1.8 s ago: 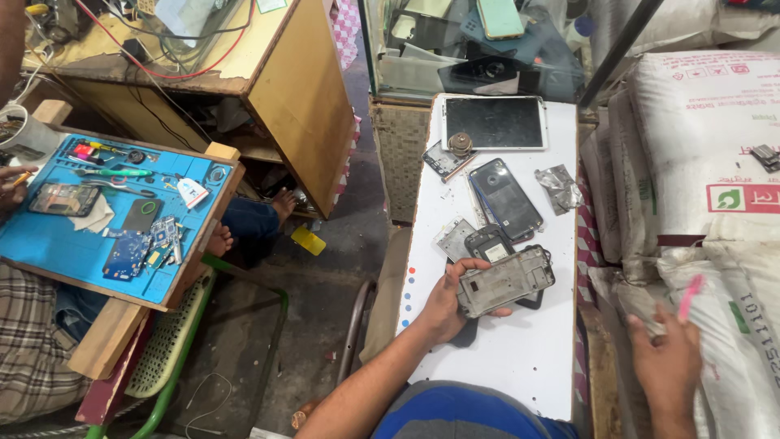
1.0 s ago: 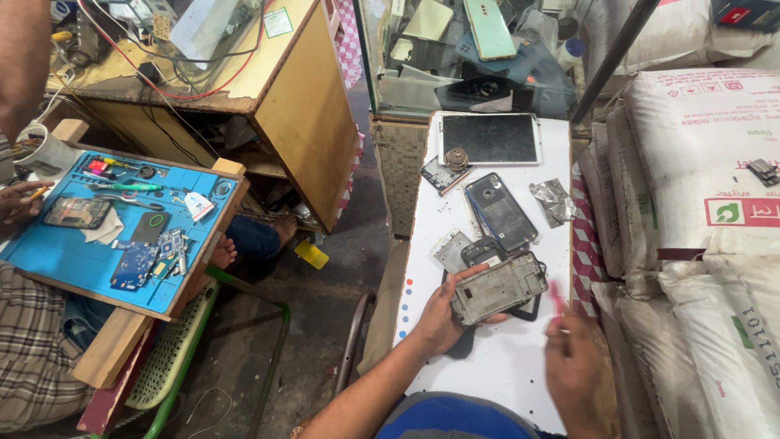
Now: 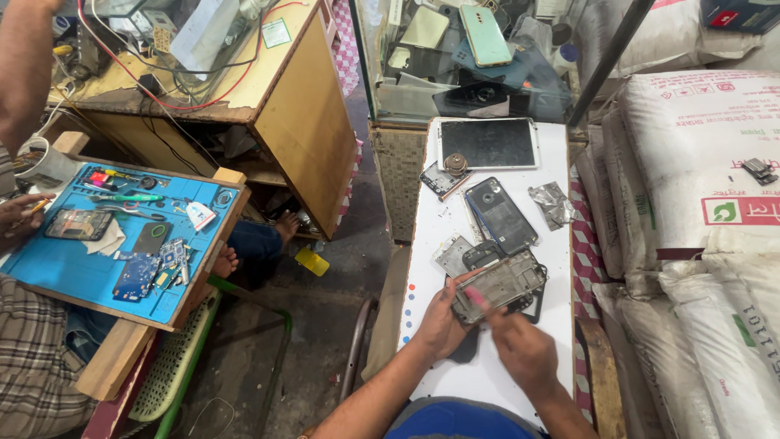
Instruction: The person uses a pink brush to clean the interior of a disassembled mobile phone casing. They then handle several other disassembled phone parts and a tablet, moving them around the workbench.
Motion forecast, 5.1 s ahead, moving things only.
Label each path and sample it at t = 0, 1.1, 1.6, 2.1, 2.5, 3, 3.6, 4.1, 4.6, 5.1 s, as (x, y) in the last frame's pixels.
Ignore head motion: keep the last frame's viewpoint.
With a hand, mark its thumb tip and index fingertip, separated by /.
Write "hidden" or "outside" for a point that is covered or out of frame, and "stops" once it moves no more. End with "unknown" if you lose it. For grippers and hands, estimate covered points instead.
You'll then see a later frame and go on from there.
pink brush: (485, 307) (480, 311) (486, 308) (480, 309) (505, 292) (485, 306) (506, 298) (507, 298) (498, 302) (484, 311)
right hand: (494, 326)/(486, 303) (491, 327)/(482, 307) (498, 323)/(485, 303) (492, 326)/(481, 308) (507, 312)/(506, 287) (493, 324)/(486, 300) (510, 318)/(507, 293) (511, 320)/(509, 294) (508, 324)/(500, 298) (499, 331)/(485, 308)

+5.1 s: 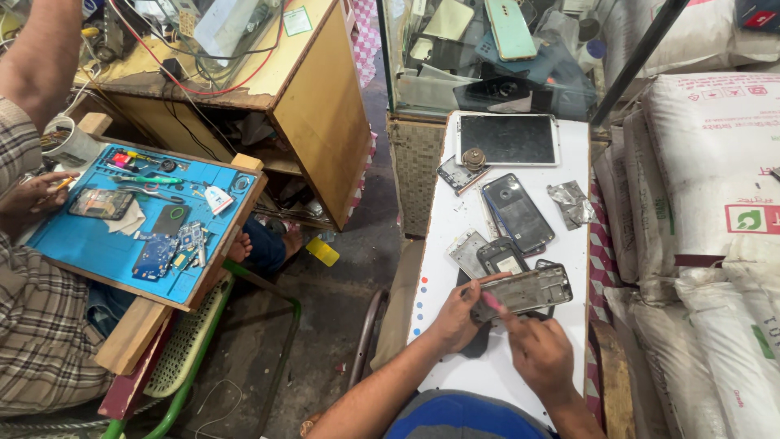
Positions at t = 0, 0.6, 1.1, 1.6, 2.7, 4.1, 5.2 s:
pink brush: (500, 310) (517, 302) (505, 306) (502, 308) (510, 303) (526, 294) (502, 306)
right hand: (514, 331)/(502, 307) (520, 321)/(520, 295) (514, 325)/(511, 302) (514, 329)/(504, 306) (516, 323)/(514, 299) (526, 317)/(530, 294) (511, 326)/(505, 303)

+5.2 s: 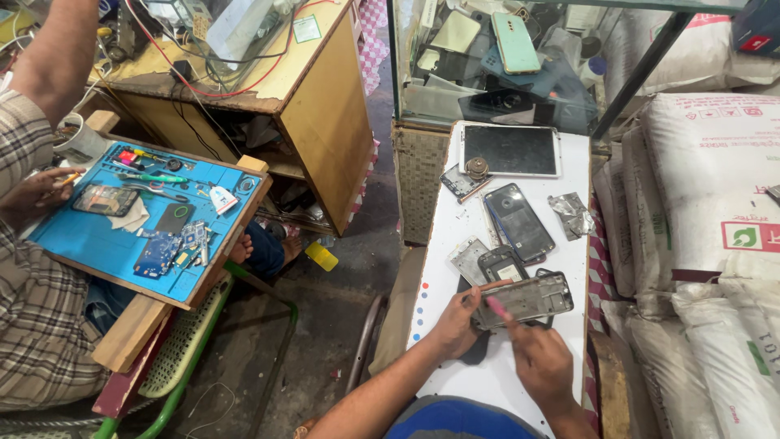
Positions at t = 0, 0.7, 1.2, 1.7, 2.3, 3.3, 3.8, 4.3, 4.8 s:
pink brush: (505, 315) (534, 301) (524, 307) (505, 315) (523, 306) (520, 309) (517, 307) (506, 314) (506, 313)
right hand: (513, 335)/(508, 311) (533, 324)/(540, 300) (526, 328)/(524, 306) (513, 335)/(510, 310) (523, 328)/(524, 304) (522, 330)/(523, 306) (522, 332)/(512, 316) (513, 335)/(510, 312) (516, 335)/(510, 311)

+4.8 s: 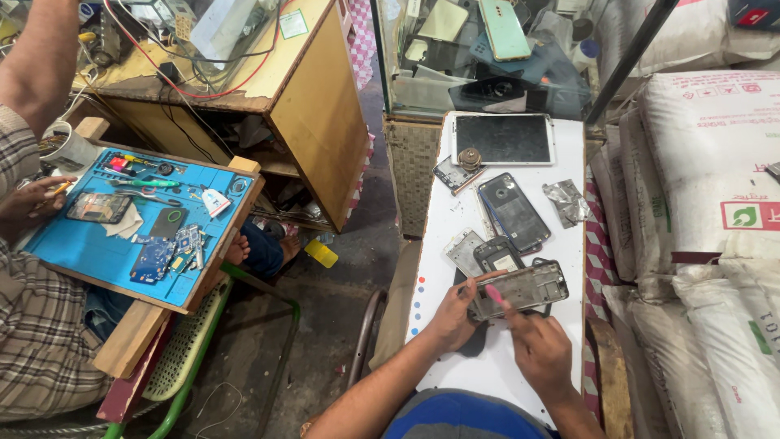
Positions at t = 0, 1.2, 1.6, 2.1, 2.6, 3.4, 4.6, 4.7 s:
pink brush: (502, 304) (525, 291) (498, 307) (511, 301) (515, 299) (507, 303) (526, 294) (504, 304)
right hand: (514, 325)/(507, 301) (527, 315)/(528, 291) (509, 327)/(498, 304) (513, 320)/(512, 294) (520, 320)/(518, 295) (515, 325)/(508, 301) (527, 317)/(531, 292) (519, 323)/(516, 298)

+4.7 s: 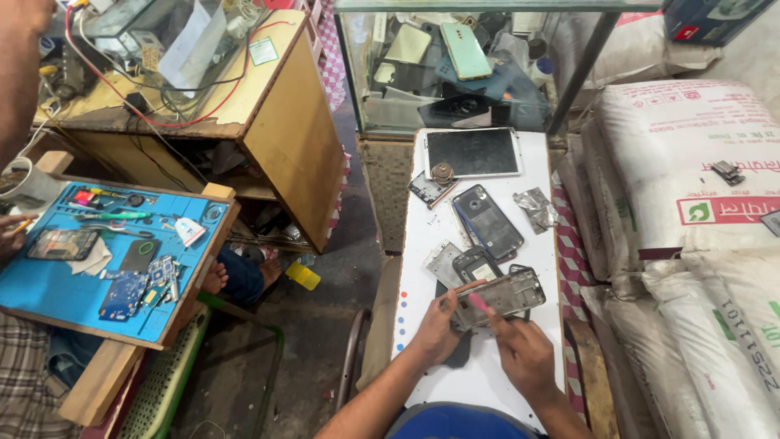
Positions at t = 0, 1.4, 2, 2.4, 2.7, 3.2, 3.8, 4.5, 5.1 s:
pink brush: (486, 310) (491, 308) (488, 308) (501, 300) (488, 309) (491, 308) (480, 316) (505, 296) (487, 309)
right hand: (502, 327)/(497, 303) (498, 326)/(491, 304) (498, 329)/(488, 310) (505, 321)/(499, 300) (498, 329)/(490, 307) (498, 330)/(492, 308) (493, 335)/(484, 317) (509, 320)/(510, 298) (496, 329)/(490, 310)

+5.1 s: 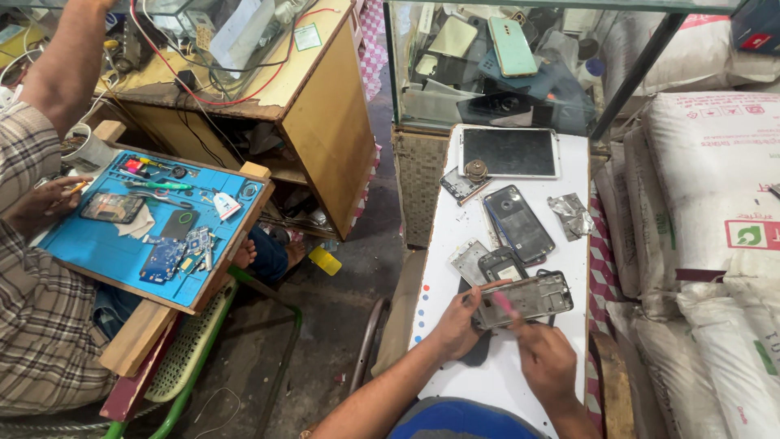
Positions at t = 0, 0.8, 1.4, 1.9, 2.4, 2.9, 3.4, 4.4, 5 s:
pink brush: (509, 311) (513, 310) (504, 311) (503, 313) (504, 314) (526, 308) (519, 309) (525, 300) (518, 305)
right hand: (517, 333)/(513, 312) (520, 331)/(513, 322) (511, 329)/(505, 310) (513, 334)/(507, 320) (514, 334)/(507, 316) (529, 324)/(531, 328) (523, 326)/(521, 309) stops

